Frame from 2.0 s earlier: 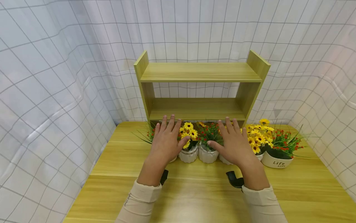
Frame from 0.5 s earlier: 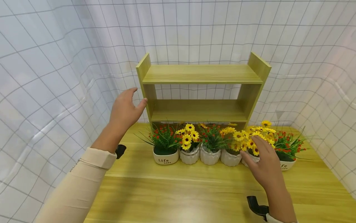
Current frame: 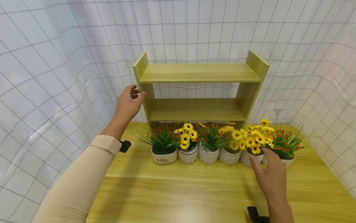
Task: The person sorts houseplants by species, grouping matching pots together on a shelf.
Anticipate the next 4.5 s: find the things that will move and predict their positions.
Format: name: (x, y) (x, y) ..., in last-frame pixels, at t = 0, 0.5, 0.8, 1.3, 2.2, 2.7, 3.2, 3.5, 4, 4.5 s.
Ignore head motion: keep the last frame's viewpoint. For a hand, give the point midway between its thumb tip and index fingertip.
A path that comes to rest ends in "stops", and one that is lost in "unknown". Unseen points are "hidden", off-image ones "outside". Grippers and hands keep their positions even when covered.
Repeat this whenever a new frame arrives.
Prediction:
yellow daisies in white ribbed pot: (254, 146) (254, 146) (254, 146) (254, 146) (254, 143) (258, 146) (259, 147) (258, 147) (260, 148) (262, 148)

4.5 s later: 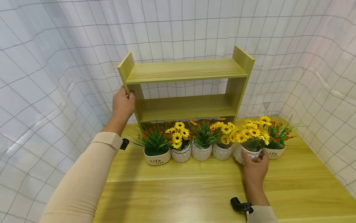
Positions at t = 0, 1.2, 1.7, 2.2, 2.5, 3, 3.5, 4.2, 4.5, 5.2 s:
yellow daisies in white ribbed pot: (250, 144) (262, 120) (259, 99) (255, 73) (251, 62) (239, 51) (230, 46) (226, 42) stops
right hand: (247, 148) (257, 129) (255, 106) (251, 82) (246, 72) (236, 60) (228, 53) (223, 50) (224, 48) (241, 78)

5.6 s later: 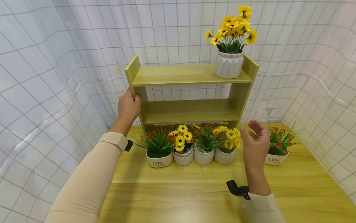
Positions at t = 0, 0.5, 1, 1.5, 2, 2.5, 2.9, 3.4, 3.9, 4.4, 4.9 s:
yellow daisies in white ribbed pot: (226, 146) (226, 146) (226, 146) (226, 146) (226, 147) (226, 145) (226, 145) (230, 144) (238, 139) (243, 127) (239, 108)
right hand: (241, 123) (237, 147) (232, 151) (228, 153) (224, 152) (221, 150) (222, 150) (226, 149) (235, 144) (240, 134) (236, 115)

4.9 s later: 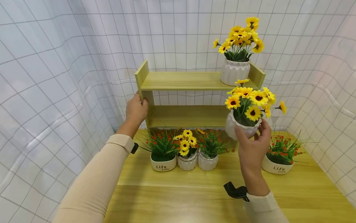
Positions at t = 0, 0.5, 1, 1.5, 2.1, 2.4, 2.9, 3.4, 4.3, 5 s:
yellow daisies in white ribbed pot: (246, 115) (240, 89) (224, 72) (208, 65) (198, 59) (197, 57) stops
right hand: (242, 121) (234, 98) (219, 80) (204, 74) (196, 67) (194, 66) (194, 65) (202, 76) (188, 140) (184, 157)

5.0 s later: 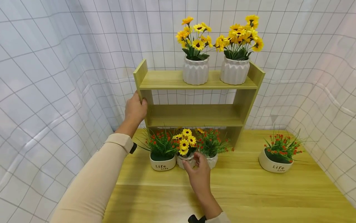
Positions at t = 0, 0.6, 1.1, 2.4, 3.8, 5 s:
yellow daisies in white pot with twine: (186, 149) (186, 149) (187, 149) (187, 149) (189, 151) (199, 124)
right hand: (183, 156) (185, 156) (184, 154) (184, 154) (187, 157) (195, 133)

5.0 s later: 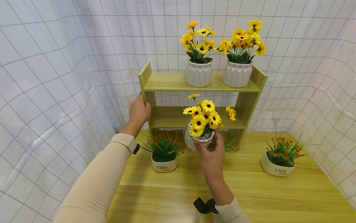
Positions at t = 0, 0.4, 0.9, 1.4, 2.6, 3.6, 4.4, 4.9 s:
yellow daisies in white pot with twine: (202, 125) (208, 99) (204, 80) (193, 68) (169, 62) (166, 59) stops
right hand: (198, 134) (204, 109) (202, 89) (189, 77) (169, 68) (167, 66) (220, 121) (250, 156)

